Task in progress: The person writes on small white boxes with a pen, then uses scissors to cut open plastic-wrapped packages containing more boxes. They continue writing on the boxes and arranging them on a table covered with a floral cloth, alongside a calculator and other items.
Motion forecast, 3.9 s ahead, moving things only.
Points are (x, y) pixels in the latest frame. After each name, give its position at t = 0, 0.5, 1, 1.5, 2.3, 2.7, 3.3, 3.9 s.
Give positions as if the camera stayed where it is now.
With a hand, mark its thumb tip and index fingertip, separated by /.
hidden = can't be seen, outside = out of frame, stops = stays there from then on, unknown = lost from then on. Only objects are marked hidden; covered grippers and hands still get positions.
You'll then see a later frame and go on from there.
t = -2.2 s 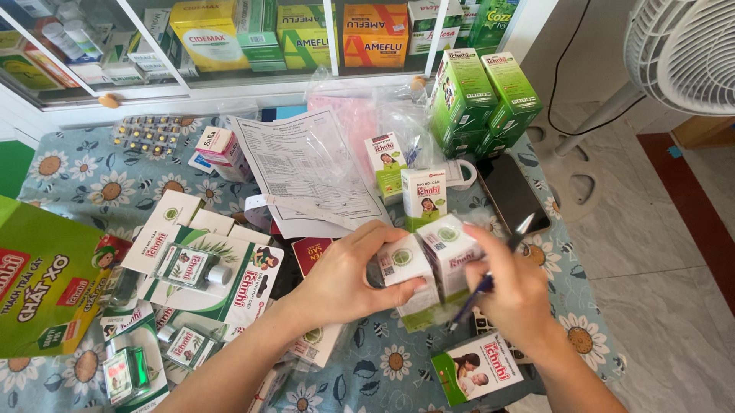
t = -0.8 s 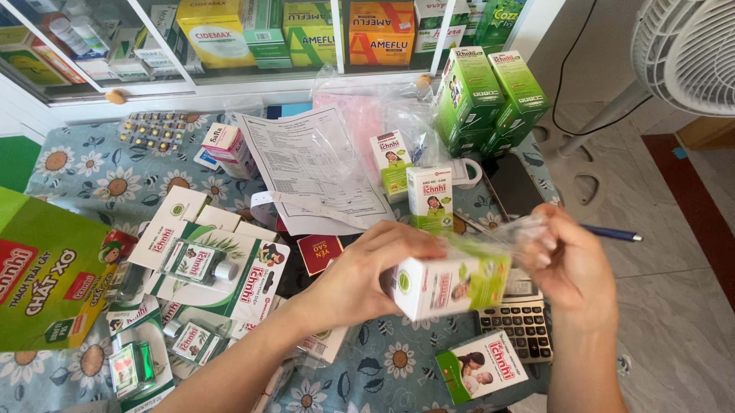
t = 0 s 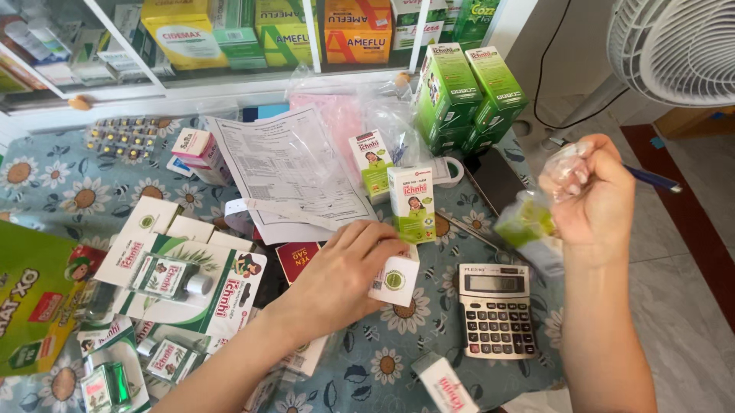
blue ballpoint pen: (645, 177) (655, 149) (436, 199) (477, 163) (463, 182) (491, 183) (536, 185) (547, 172)
white and green Ichnhi syrup box: (394, 276) (409, 298) stops
white and green Ichnhi syrup box: (531, 232) (444, 201) (404, 219) (418, 224) (395, 226) (420, 205) (438, 250) (465, 306)
clear plastic wrap: (557, 184) (476, 142) (419, 145) (412, 165) (375, 180) (439, 168) (505, 202) (502, 135)
left hand: (391, 307)/(401, 251) (474, 241)/(417, 177) (402, 191)/(399, 172) (433, 227)/(419, 192) (360, 180)/(380, 178) (423, 231)/(397, 182) (439, 275)/(442, 217) (453, 326)/(475, 236)
right hand: (579, 161)/(587, 159) (553, 121)/(544, 86) (407, 180)/(419, 143) (429, 137)/(432, 143) (419, 145)/(416, 160) (453, 135)/(442, 145) (474, 160)/(462, 169) (482, 161)/(464, 166)

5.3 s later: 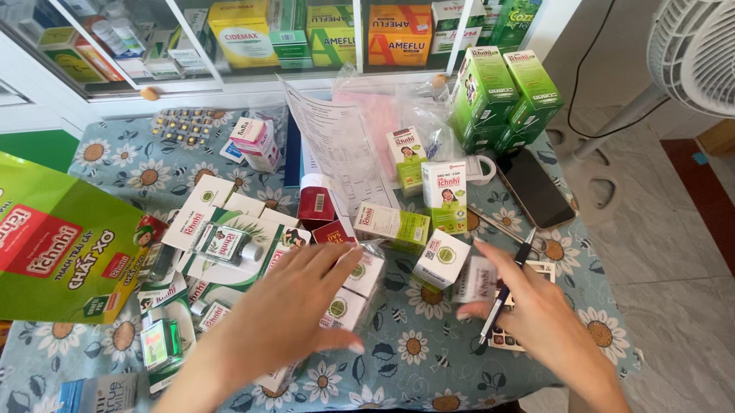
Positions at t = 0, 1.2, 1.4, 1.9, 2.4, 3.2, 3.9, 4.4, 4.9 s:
blue ballpoint pen: (506, 287) (524, 230) (555, 221) hidden hidden (476, 361) hidden hidden (535, 242)
metal scissors: (503, 229) (502, 214) (520, 202) (487, 324) (451, 319) (433, 306) (462, 337) (476, 340) (485, 213)
white and green Ichnhi syrup box: (340, 310) (361, 303) (365, 281) (364, 235) (351, 242) (374, 259) (392, 327) (347, 310) (359, 181)
white and green Ichnhi syrup box: (362, 272) (405, 278) (412, 250) (410, 213) (399, 220) (432, 246) (437, 274) (387, 270) (416, 188)
clear plastic wrap: (354, 287) (385, 293) (391, 269) (389, 227) (376, 234) (404, 255) (417, 300) (376, 292) (390, 184)
left hand: (367, 346)/(360, 246) (354, 281)/(313, 248) (344, 240)/(334, 214) (352, 204)/(335, 180) (351, 218)/(326, 183) (378, 246)/(352, 191) (438, 355)/(375, 296) (398, 353)/(393, 325) (360, 162)/(335, 97)
right hand: (469, 307)/(478, 243) (532, 242)/(520, 221) (541, 232)/(541, 212) (511, 354)/(508, 359) (485, 370)/(483, 368) (445, 357)/(446, 345) (514, 376)/(521, 383) (572, 356)/(563, 384) (536, 245)/(514, 219)

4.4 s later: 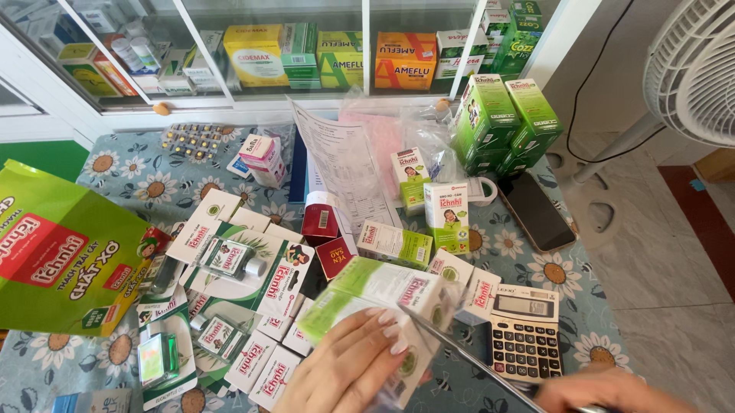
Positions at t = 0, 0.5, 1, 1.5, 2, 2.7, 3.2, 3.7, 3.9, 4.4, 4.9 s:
blue ballpoint pen: hidden (535, 269) (447, 241) (503, 291) (505, 296) (581, 271) (473, 253) (461, 274) (596, 239) (444, 209) (445, 204)
metal scissors: (477, 365) (486, 239) hidden hidden hidden hidden hidden hidden hidden hidden hidden
white and green Ichnhi syrup box: (350, 327) (366, 204) (367, 219) (378, 250) (396, 226) (356, 187) (331, 188) (327, 187) (283, 181) (327, 180) (352, 191)
white and green Ichnhi syrup box: (390, 289) (422, 214) (411, 240) (437, 273) (450, 258) (486, 232) (424, 242) (409, 239) (527, 226) (423, 232) hidden
clear plastic wrap: (379, 310) (395, 207) (390, 234) (403, 271) (419, 267) (394, 201) (376, 213) (371, 210) (325, 185) (373, 207) (403, 215)
left hand: (399, 372)/(394, 342) (368, 186)/(347, 127) (372, 207)/(368, 166) (370, 212)/(392, 206) (407, 250)/(388, 203) (314, 172)/(336, 148) (323, 176)/(354, 163) (323, 170)/(350, 172) (281, 157)/(318, 156) (345, 174)/(342, 162) (362, 186)/(363, 160)
right hand: (572, 384)/outside (536, 271)/(515, 245) (393, 262)/(409, 207) (436, 286)/(439, 227) (450, 271)/(469, 218) (509, 275)/(550, 218) (420, 282)/(436, 211) (407, 277)/(438, 212) (510, 230)/(536, 157) (405, 215)/(420, 166) (415, 182)/(422, 157)

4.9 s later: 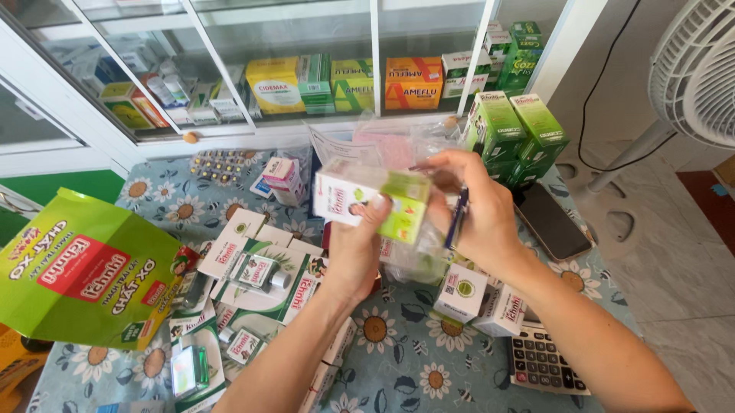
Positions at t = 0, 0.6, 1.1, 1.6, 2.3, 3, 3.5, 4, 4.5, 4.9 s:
blue ballpoint pen: (458, 212) (445, 211) (586, 145) (563, 248) (525, 227) (458, 236) (462, 234) (459, 239) stops
white and green Ichnhi syrup box: (370, 203) (383, 198) (425, 219) (392, 226) (403, 224) (400, 215) stops
white and green Ichnhi syrup box: hidden hidden (468, 249) (468, 249) (466, 230) (456, 232) (460, 230) (454, 235) (451, 238) (450, 239)
clear plastic wrap: (419, 224) (417, 217) (495, 154) hidden hidden hidden hidden hidden hidden hidden
left hand: (380, 197)/(380, 174) (381, 204)/(392, 177) (424, 244)/(411, 190) (386, 207)/(396, 195) (415, 230)/(401, 196) (404, 213)/(396, 192) stops
right hand: (430, 192)/(435, 169) (428, 229)/(416, 207) (577, 121)/(564, 117) (544, 221)/(540, 196) (484, 241)/(489, 187) (456, 266)/(415, 207) (458, 265)/(421, 202) (453, 270)/(419, 205) (462, 267)/(421, 206) (461, 266)/(420, 205)

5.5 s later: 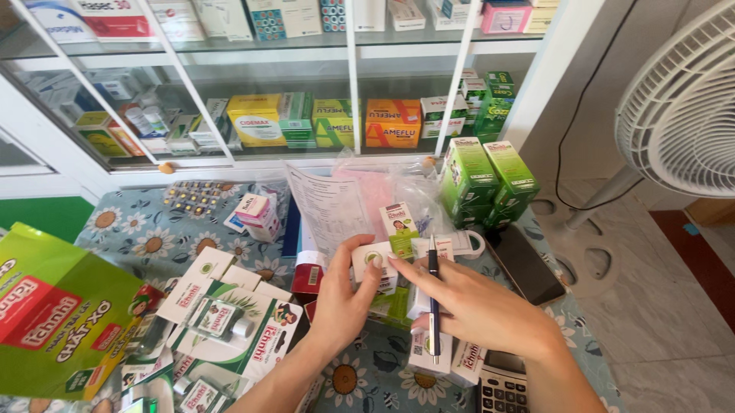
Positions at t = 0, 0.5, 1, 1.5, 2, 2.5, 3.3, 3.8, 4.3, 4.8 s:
blue ballpoint pen: (434, 298) (426, 293) (423, 291) (425, 290) (473, 279) (435, 268) (441, 364) (477, 350) (516, 277) (448, 307)
white and green Ichnhi syrup box: (428, 350) (428, 350) (428, 350) (428, 350) (428, 350) (428, 350) (428, 350) (447, 352) (497, 268) (500, 256)
white and green Ichnhi syrup box: (374, 265) (373, 268) (374, 267) (375, 266) (378, 252) (394, 389) (389, 383) stops
white and green Ichnhi syrup box: (419, 301) (414, 297) (413, 296) (416, 294) (448, 278) (412, 294) (401, 294) stops
white strip of price labels: hidden hidden hidden hidden hidden hidden (314, 261) (321, 276) (341, 300) (379, 291)
left hand: (375, 262)/(370, 239) (379, 265)/(370, 243) (381, 267)/(372, 244) (392, 280)/(370, 237) (390, 271)/(362, 221) (371, 355)/(362, 332) (336, 274)/(314, 254) (331, 298)/(337, 271) (344, 314)/(309, 270) (387, 313)/(382, 287)
right hand: (420, 325)/(392, 256) (401, 324)/(382, 251) (397, 323)/(377, 249) (400, 323)/(377, 247) (435, 301)/(434, 219) (403, 268)/(390, 242) (429, 372)/(396, 326) (469, 373)/(450, 320) (506, 269)/(502, 236) (415, 311)/(396, 292)

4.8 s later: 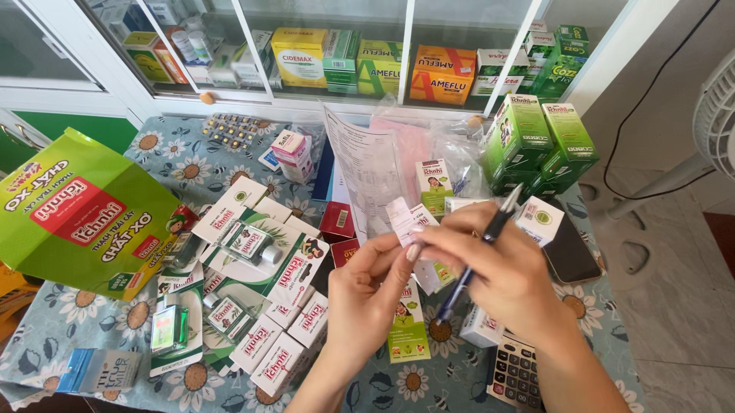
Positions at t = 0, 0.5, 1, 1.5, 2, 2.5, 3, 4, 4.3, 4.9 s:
blue ballpoint pen: (479, 252) (442, 259) (434, 234) (461, 230) (464, 193) (460, 228) (456, 231) (458, 228) stops
white and green Ichnhi syrup box: (430, 247) (430, 247) (421, 245) (429, 237) (421, 240) (416, 236) stops
white strip of price labels: (407, 229) (403, 273) (378, 230) (384, 234) (434, 257) stops
left hand: (411, 254)/(409, 229) (409, 269)/(409, 252) (376, 246)/(383, 240) (381, 250)/(385, 246) (418, 276)/(420, 257) stops
right hand: (442, 253)/(428, 229) (433, 259)/(411, 244) (423, 236)/(410, 224) (434, 215)/(434, 211) (416, 193)/(426, 201) (416, 219)/(438, 229) (416, 220)/(436, 228) (416, 216)/(438, 226) stops

